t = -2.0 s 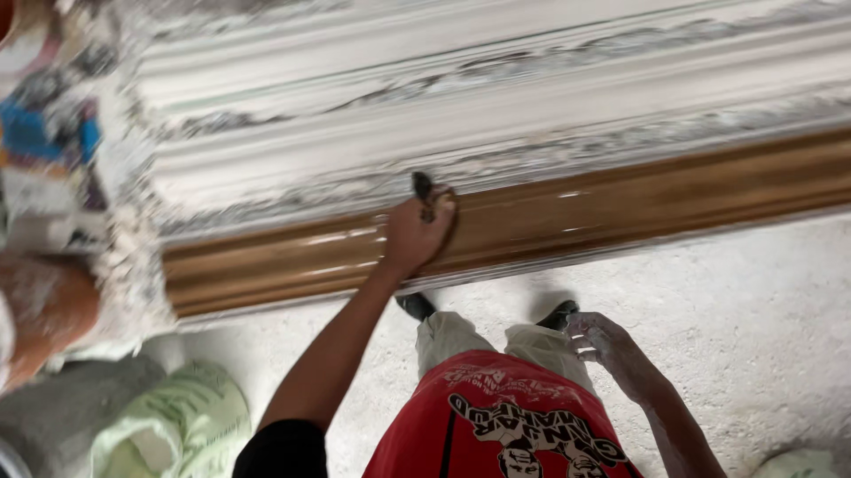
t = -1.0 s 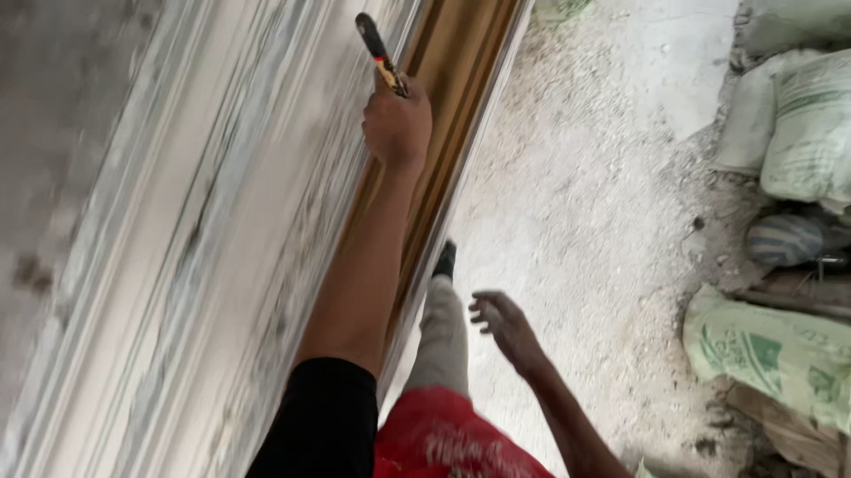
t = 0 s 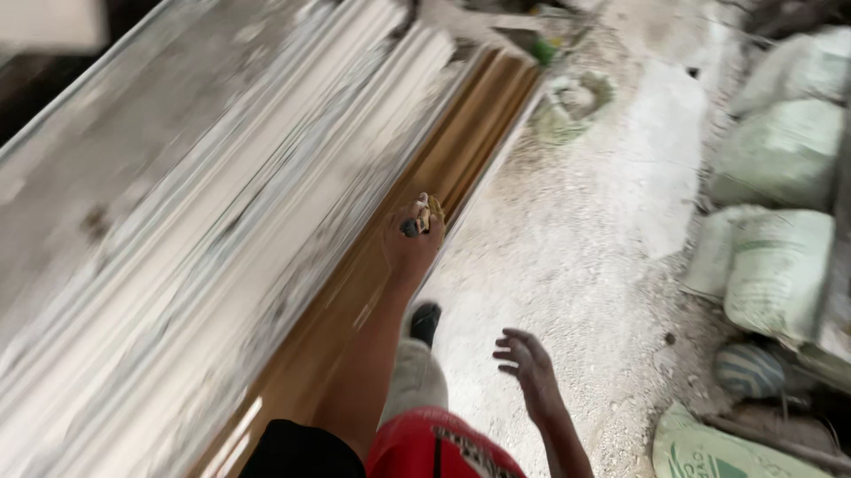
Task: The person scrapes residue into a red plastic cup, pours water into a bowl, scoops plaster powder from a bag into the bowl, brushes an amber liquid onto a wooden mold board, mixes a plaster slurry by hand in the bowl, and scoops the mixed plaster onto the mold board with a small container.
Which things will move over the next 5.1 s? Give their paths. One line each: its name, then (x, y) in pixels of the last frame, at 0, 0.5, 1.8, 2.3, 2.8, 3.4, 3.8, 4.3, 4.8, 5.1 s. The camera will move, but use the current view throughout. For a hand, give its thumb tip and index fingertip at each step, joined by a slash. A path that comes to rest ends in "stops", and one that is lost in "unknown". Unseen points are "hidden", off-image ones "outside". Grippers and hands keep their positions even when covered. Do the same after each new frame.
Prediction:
paintbrush with yellow bristles: (423, 216) outside outside outside outside outside stops
left hand: (435, 212)/(424, 198) outside outside outside outside outside outside outside outside outside
right hand: (514, 342)/(504, 332) outside outside outside outside outside outside outside outside outside

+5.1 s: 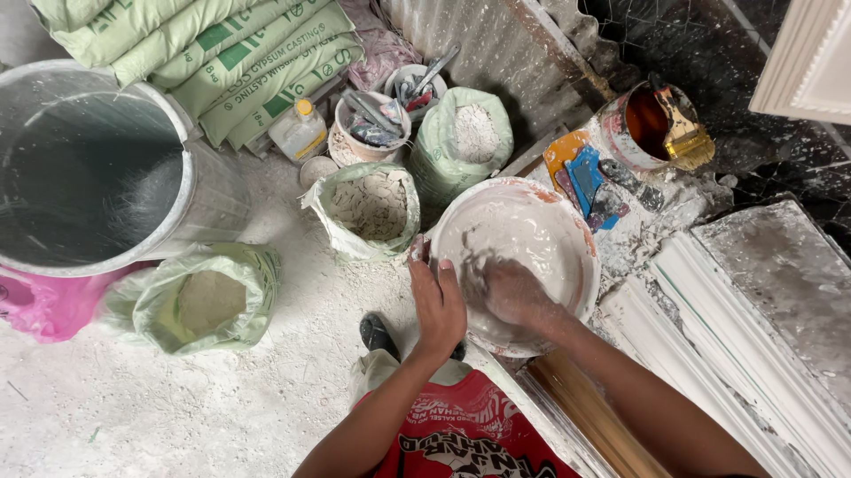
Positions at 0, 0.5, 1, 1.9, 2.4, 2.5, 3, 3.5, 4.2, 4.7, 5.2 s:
right hand: (478, 282)/(490, 278) (502, 270)/(512, 273) (473, 234)/(474, 233) (476, 290)/(490, 274) (450, 273)/(466, 262) (447, 282)/(463, 271) (484, 272)/(497, 268) (490, 283)/(505, 284) (453, 289)/(472, 289) (455, 257)/(470, 268) (465, 255)/(476, 269)

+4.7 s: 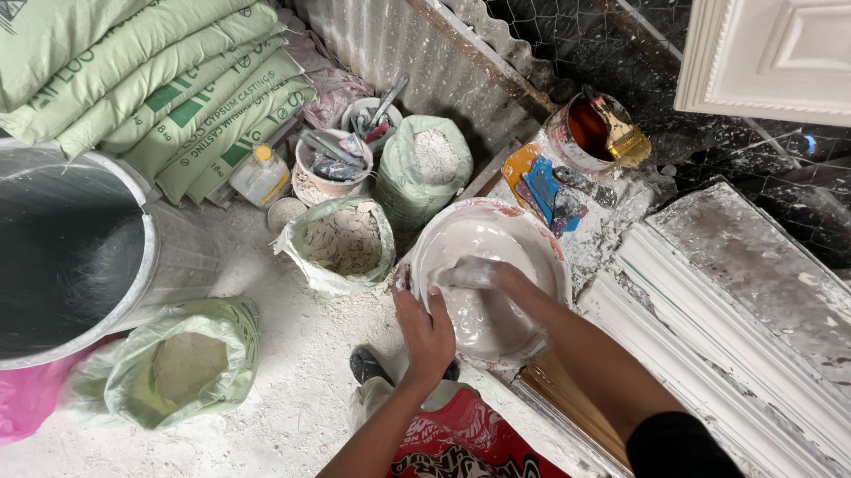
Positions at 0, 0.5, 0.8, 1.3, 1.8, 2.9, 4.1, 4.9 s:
right hand: (434, 280)/(450, 288) (444, 276)/(456, 287) (423, 274)/(441, 285) (461, 302)/(462, 279) (462, 301)/(462, 279) (454, 283)/(458, 271) (434, 308)/(438, 305) (460, 314)/(464, 313)

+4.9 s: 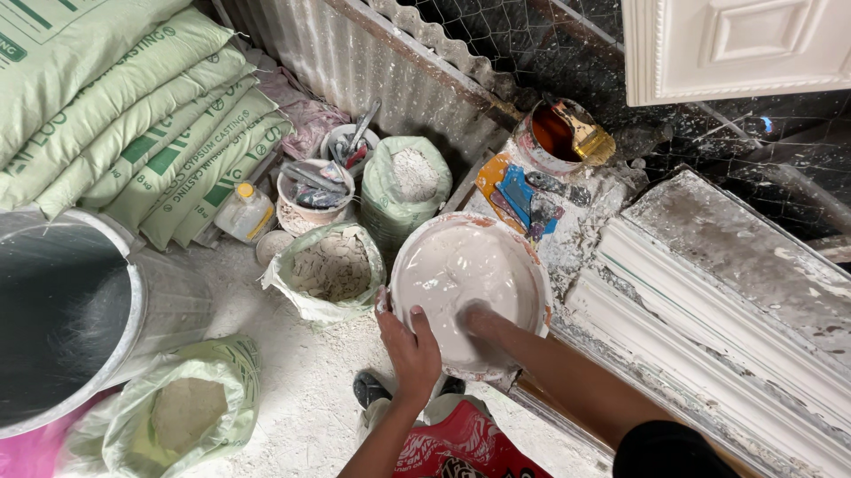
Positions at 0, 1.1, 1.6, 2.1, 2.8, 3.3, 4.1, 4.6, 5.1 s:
right hand: (452, 327)/(457, 326) (440, 307)/(446, 307) (444, 316)/(450, 317) (449, 339)/(458, 339) (442, 343)/(452, 343) (434, 312)/(438, 305) (445, 315)/(448, 310) (432, 322)/(437, 318) (460, 304)/(464, 302)

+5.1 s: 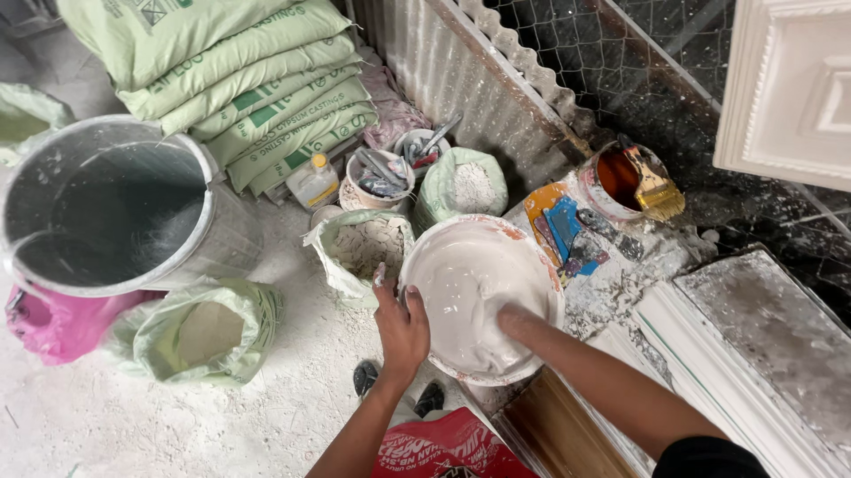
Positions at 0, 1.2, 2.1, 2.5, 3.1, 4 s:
right hand: (473, 316)/(479, 317) (449, 310)/(456, 316) (473, 314)/(473, 318) (461, 335)/(462, 339) (485, 324)/(487, 328) (471, 333)/(474, 336)

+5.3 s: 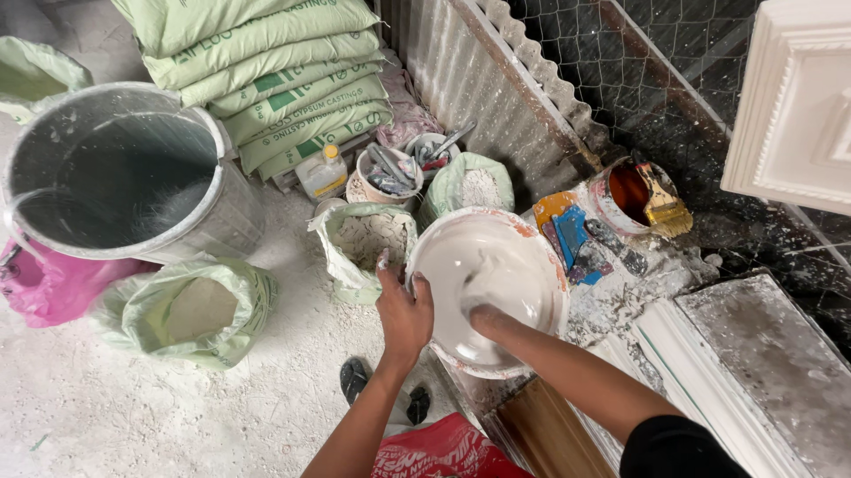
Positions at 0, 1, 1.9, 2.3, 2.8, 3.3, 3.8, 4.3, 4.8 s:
left hand: (418, 274)/(390, 253) (418, 276)/(397, 258) (424, 282)/(400, 257) (430, 293)/(404, 266) (434, 300)/(410, 273) (434, 303)/(407, 281) (437, 310)/(398, 292) (436, 308)/(402, 287) (437, 307)/(404, 286)
right hand: (463, 328)/(467, 330) (461, 332)/(464, 334) (476, 322)/(482, 323) (459, 351)/(465, 353) (458, 350)/(463, 353) (497, 344)/(495, 341) (461, 369)/(460, 359) (482, 369)/(482, 345) (467, 341)/(469, 325)

